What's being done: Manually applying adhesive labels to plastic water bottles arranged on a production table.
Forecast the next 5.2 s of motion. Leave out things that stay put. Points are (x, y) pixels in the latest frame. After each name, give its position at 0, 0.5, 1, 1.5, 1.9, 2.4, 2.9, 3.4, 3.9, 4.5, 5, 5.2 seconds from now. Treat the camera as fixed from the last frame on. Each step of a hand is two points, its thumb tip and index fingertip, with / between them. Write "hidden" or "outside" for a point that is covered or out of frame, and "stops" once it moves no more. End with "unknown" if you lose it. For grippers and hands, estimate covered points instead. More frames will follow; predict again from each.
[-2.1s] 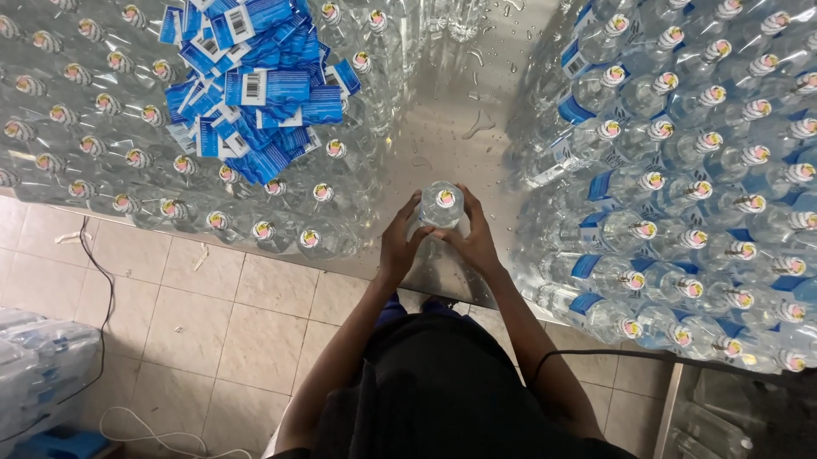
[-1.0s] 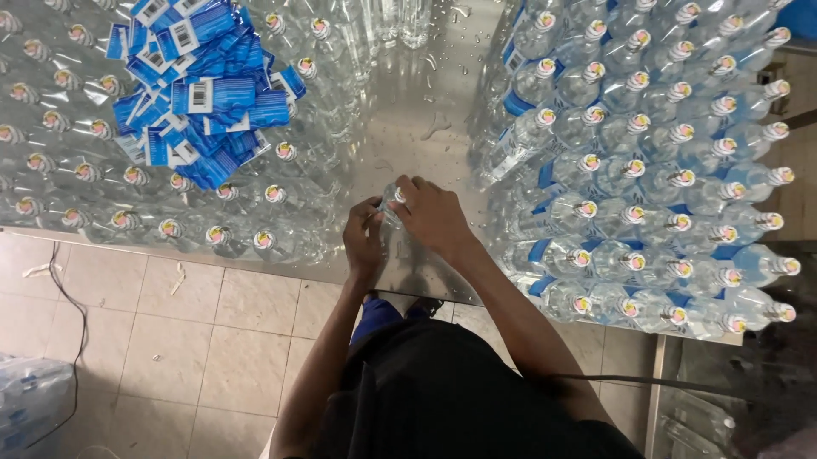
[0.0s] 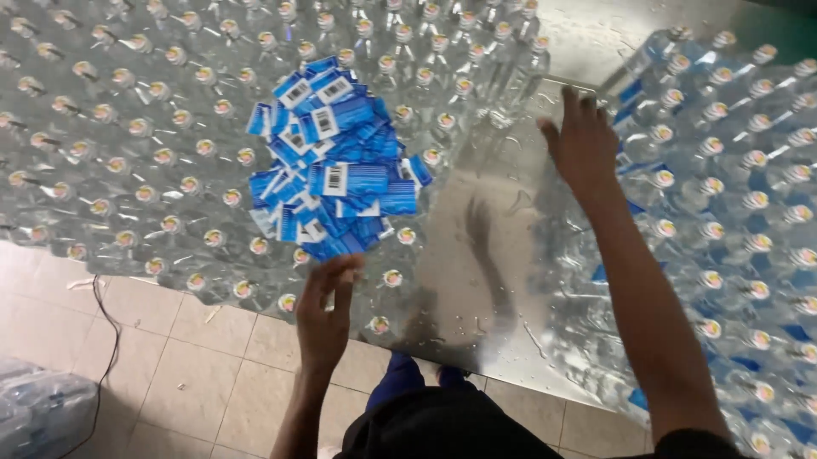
clear water bottle: (514, 92) (504, 99) (488, 266) (506, 296) stops
blue and white sleeve label: hidden (262, 185) (358, 207) (486, 293) (510, 333) (551, 340) (523, 353) (509, 362) (517, 380) (514, 351) (513, 303) (508, 293)
left hand: (348, 277)/(350, 260) (307, 204)/(306, 174) (341, 224)/(330, 212) (465, 283)/(475, 282) (479, 352)/(510, 301) (550, 339)/(527, 300) (524, 347)/(506, 330) (502, 337)/(501, 327) (513, 341)/(506, 351) (497, 321)/(500, 328) (512, 294)/(500, 263) (511, 281)/(501, 267)
right hand: (541, 120)/(567, 91) (516, 72)/(532, 69) (494, 243)/(514, 247) (560, 288)/(533, 258) (502, 364)/(501, 373) (585, 300)/(583, 307) (517, 357)/(527, 326) (520, 346)/(511, 330) (520, 353)/(523, 352) (553, 322)/(545, 328) (544, 291)/(536, 277) (513, 287)/(519, 269)

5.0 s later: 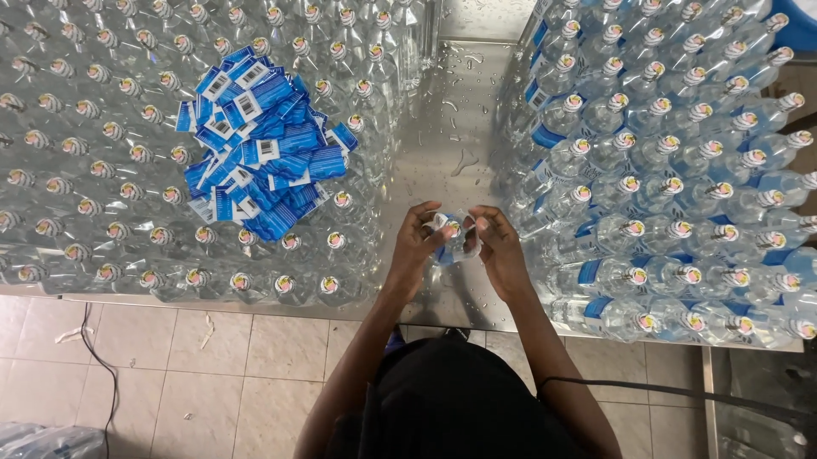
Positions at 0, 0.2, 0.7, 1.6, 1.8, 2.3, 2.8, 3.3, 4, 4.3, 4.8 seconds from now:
blue and white sleeve label: (454, 238) (450, 230) (454, 226) (454, 246) (453, 248) (450, 246) (448, 248) (441, 251) stops
left hand: (448, 227)/(438, 204) (449, 218)/(442, 209) (441, 211)/(446, 203) (434, 227)/(445, 210) (435, 237)/(436, 211) (442, 245)/(434, 217) (444, 250)/(429, 221) (460, 254)/(429, 219) (456, 261)/(425, 224) (445, 255)/(426, 226) (425, 251)/(427, 245)
right hand: (480, 220)/(474, 211) (449, 221)/(458, 207) (463, 218)/(462, 214) (485, 235)/(474, 219) (470, 236)/(467, 213) (467, 246)/(468, 225) (471, 248)/(467, 226) (455, 258)/(470, 229) (460, 255)/(470, 225) (458, 255)/(470, 223) (448, 241)/(451, 219)

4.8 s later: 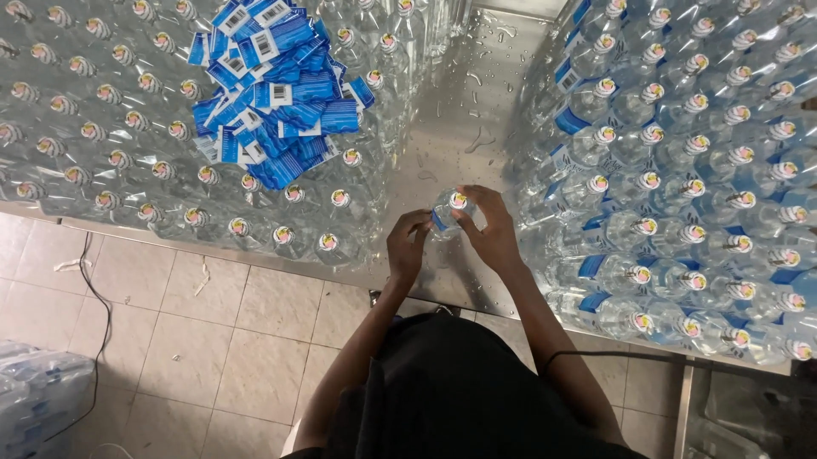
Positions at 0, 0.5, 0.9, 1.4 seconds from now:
clear water bottle: (451, 213) (449, 213) (455, 208) (469, 214)
blue and white sleeve label: (439, 221) (436, 221) (442, 217) (459, 221)
left hand: (428, 221)/(430, 216) (427, 220)/(429, 211) (454, 228)/(432, 198) (447, 219)/(447, 217)
right hand: (453, 213)/(458, 190) (456, 211)/(460, 188) (453, 211)/(460, 189) (466, 210)/(477, 201)

